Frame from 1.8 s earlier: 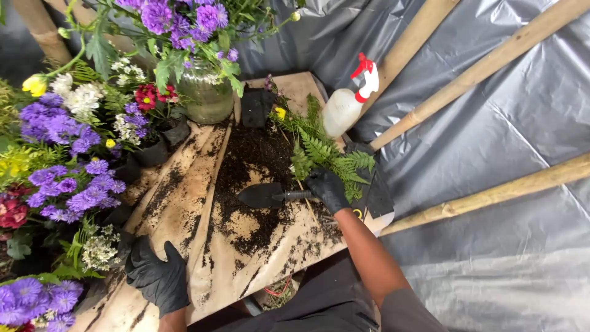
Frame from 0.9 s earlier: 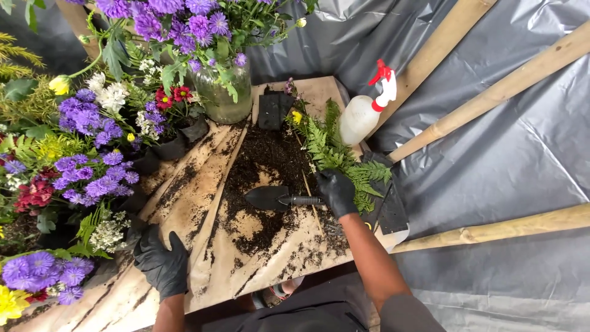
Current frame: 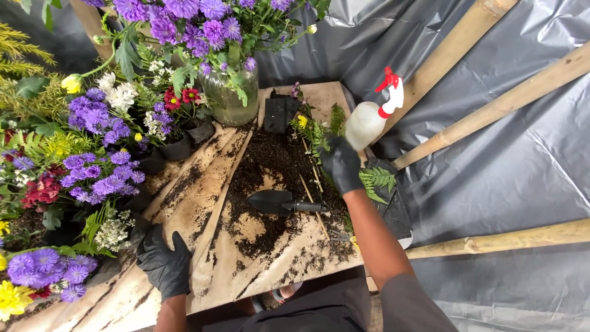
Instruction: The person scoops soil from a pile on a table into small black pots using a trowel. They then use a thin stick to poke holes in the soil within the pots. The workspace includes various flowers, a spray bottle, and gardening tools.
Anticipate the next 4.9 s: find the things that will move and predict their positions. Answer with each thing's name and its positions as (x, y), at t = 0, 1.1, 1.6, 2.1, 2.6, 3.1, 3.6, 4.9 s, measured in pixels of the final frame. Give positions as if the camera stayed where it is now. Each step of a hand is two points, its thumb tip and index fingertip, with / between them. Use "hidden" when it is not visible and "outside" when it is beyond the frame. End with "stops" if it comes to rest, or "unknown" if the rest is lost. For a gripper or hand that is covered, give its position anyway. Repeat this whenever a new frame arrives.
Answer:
black hand trowel: (283, 203) (283, 203) (286, 205) (286, 151) (277, 135) (295, 155) (286, 139) (319, 182)
pile of dark soil: (269, 175) (269, 175) (269, 175) (265, 184) (263, 181) (264, 189) (264, 191) (268, 198)
bunch of green fern fronds: (334, 152) (346, 167) stops
thin wooden stick: (314, 207) (331, 186) (333, 175) stops
right hand: (319, 146)/(325, 139) (345, 212)/(346, 199) (306, 207)/(300, 204) (302, 156)/(302, 152) (285, 133)/(287, 136) (304, 162)/(306, 158) (307, 145)/(306, 140) (334, 201)/(340, 205)

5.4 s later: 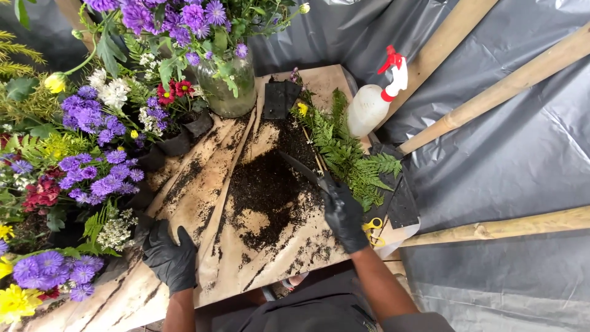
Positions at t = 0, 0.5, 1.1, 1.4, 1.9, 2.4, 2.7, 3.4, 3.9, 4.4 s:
black hand trowel: (308, 172) (273, 243) (326, 223) (343, 213) (296, 193) (280, 240) (274, 222) (277, 242) (265, 218) (325, 191)
right hand: (325, 193)/(333, 182) (297, 249)/(299, 239) (345, 246)/(349, 234) (348, 234)/(355, 228) (319, 216)/(323, 205) (313, 250)/(309, 247) (294, 235)/(293, 221) (302, 259)/(304, 238) (294, 228)/(288, 218) (340, 220)/(345, 213)

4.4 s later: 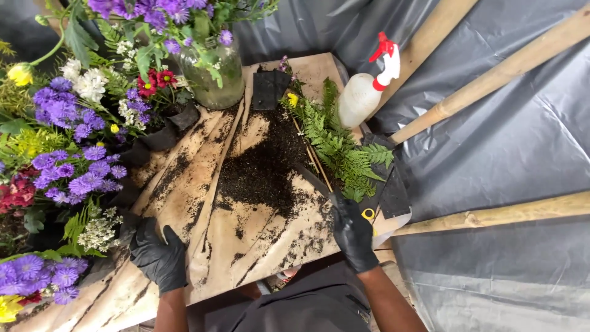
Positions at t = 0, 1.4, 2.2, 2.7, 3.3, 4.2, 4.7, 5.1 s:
black hand trowel: (317, 184) (304, 193) (304, 191) (301, 179) (283, 149) (252, 160) (251, 201) (278, 208)
right hand: (333, 213)/(338, 206) (320, 177)/(318, 175) (316, 197)/(327, 201) (317, 194)/(315, 191) (308, 160)/(305, 152) (277, 149)/(268, 144) (283, 218)/(285, 210) (303, 220)/(299, 207)

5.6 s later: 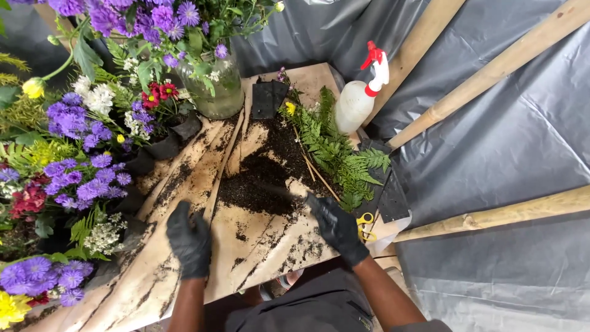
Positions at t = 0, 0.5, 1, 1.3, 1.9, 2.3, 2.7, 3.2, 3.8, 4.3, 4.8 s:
black hand trowel: (288, 194) (291, 174) (276, 174) (289, 167) (310, 182) (286, 187) (275, 177) (296, 230) (303, 173) (282, 204) (299, 202)
pile of dark soil: (257, 184) (266, 188) (269, 191) (265, 190) (265, 188) (273, 191) (267, 195) (266, 192) (265, 186) (260, 182) (260, 179)
left hand: (192, 213)/(189, 199) (248, 185)/(237, 172) (249, 176)/(244, 162) (240, 183)/(234, 167) (242, 181)/(235, 166) (260, 180)/(256, 167) (240, 181)/(237, 165) (238, 183)/(238, 168) (237, 182)/(237, 168) (227, 184)/(231, 169) (229, 184)/(233, 170)
right hand: (317, 213)/(316, 202) (306, 195)/(305, 186) (291, 200)/(292, 188) (300, 189)/(296, 174) (319, 205)/(318, 193) (295, 217)/(292, 201) (289, 197)/(290, 184) (328, 234)/(316, 224) (324, 196)/(321, 186) (312, 220)/(307, 213) (336, 214)/(330, 208)

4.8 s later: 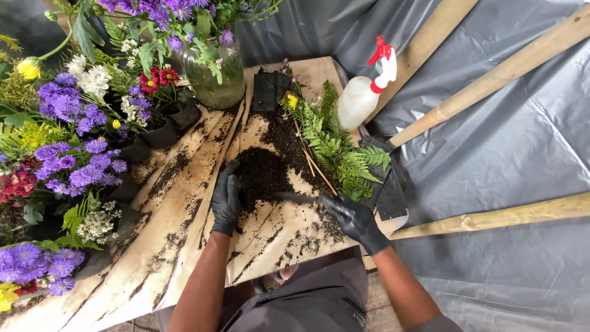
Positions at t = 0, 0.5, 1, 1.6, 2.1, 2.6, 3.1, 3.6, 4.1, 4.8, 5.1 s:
black hand trowel: (299, 197) (268, 198) (316, 192) (288, 170) (289, 160) (271, 155) (292, 214) (277, 198) (289, 172) (281, 192) (284, 205)
pile of dark soil: (261, 173) (259, 172) (266, 174) (266, 176) (264, 184) (265, 186) (263, 186) (265, 180) (268, 178) (262, 184) (269, 185)
left hand: (230, 177)/(234, 162) (215, 172)/(229, 157) (238, 173)/(237, 158) (246, 174)/(241, 158) (243, 174)/(238, 159) (243, 174)/(238, 159) (241, 165)/(236, 150) (247, 174)/(248, 160) (249, 169)/(245, 157) (234, 167)/(232, 154) (249, 173)/(246, 156)
right hand: (336, 211)/(329, 205) (297, 218)/(294, 211) (319, 218)/(319, 214) (297, 199)/(296, 183) (302, 185)/(308, 174) (291, 168)/(291, 155) (326, 220)/(317, 206) (309, 214)/(306, 203) (294, 195)/(292, 188) (312, 212)/(311, 202) (324, 224)/(311, 209)

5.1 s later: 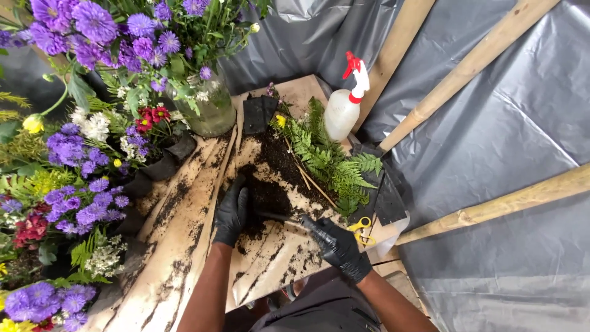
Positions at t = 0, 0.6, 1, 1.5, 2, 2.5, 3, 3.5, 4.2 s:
black hand trowel: (281, 219) (278, 152) (275, 148) (266, 143) (264, 139) (267, 124) (264, 125) (266, 128) (250, 167)
flat black plastic pot bags: (259, 114) (259, 114) (259, 114) (259, 114) (259, 114) (263, 106) (263, 104) (267, 105) (266, 113)
left hand: (244, 191)/(241, 175) (234, 192)/(228, 178) (235, 192)/(228, 177) (238, 192)/(229, 177) (241, 192)/(230, 178) (240, 192)/(229, 178) (241, 192)/(229, 177) (240, 193)/(227, 179) (228, 191)/(210, 178)
right hand: (322, 233)/(307, 219) (295, 167)/(291, 154) (296, 168)/(287, 154) (285, 159)/(286, 145) (275, 156)/(283, 151) (284, 152)/(283, 137) (279, 155)/(280, 143) (279, 159)/(273, 145) (274, 160)/(265, 150)

